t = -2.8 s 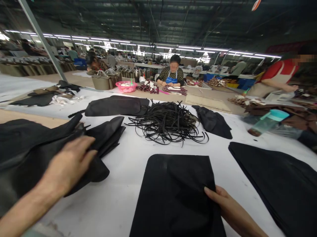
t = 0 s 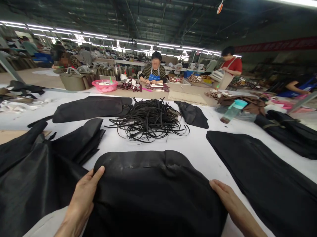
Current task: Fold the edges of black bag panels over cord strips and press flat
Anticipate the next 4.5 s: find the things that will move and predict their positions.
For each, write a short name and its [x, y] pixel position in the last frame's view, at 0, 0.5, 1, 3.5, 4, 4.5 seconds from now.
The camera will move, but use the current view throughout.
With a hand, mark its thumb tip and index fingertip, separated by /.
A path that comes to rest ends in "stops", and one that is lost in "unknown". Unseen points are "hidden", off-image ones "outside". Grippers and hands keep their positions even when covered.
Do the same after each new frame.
black bag panel with rounded corners: [156, 194] [163, 198] [153, 194] hidden hidden [156, 224]
left hand: [105, 166]/[106, 163] [116, 168]/[113, 167] unknown
right hand: [209, 180]/[213, 191] [204, 168]/[205, 179] [196, 161]/[200, 169] unknown

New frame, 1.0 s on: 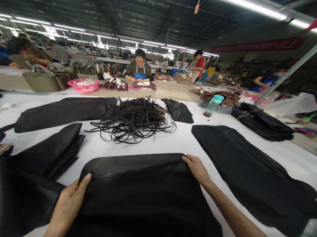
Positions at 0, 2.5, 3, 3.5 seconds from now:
black bag panel with rounded corners: [141, 196] hidden hidden [142, 229]

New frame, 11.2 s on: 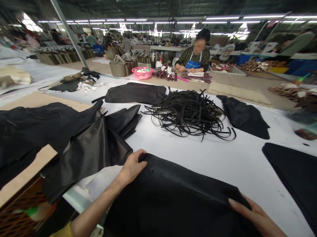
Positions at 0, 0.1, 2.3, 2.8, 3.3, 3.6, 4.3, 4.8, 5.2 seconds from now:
black bag panel with rounded corners: [176, 203] [176, 204] hidden hidden [193, 187] stops
thin black cord strip: hidden hidden hidden hidden [186, 132] [184, 136] [171, 146] [167, 154] [163, 156]

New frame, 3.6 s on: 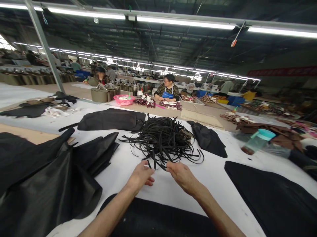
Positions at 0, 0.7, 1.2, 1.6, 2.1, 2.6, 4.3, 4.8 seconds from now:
thin black cord strip: [158, 164] [145, 178] [141, 189] [138, 192] [156, 206] outside [159, 236] [163, 235]
left hand: [153, 169]/[151, 164] [142, 170]/[143, 178] [136, 180]/[138, 176] [139, 190]/[139, 191] [135, 210]/[143, 207] outside unknown
right hand: [168, 168]/[170, 175] [185, 170]/[178, 171] [149, 176]/[145, 182] [134, 193]/[136, 195] [168, 200]/[172, 206] outside outside outside

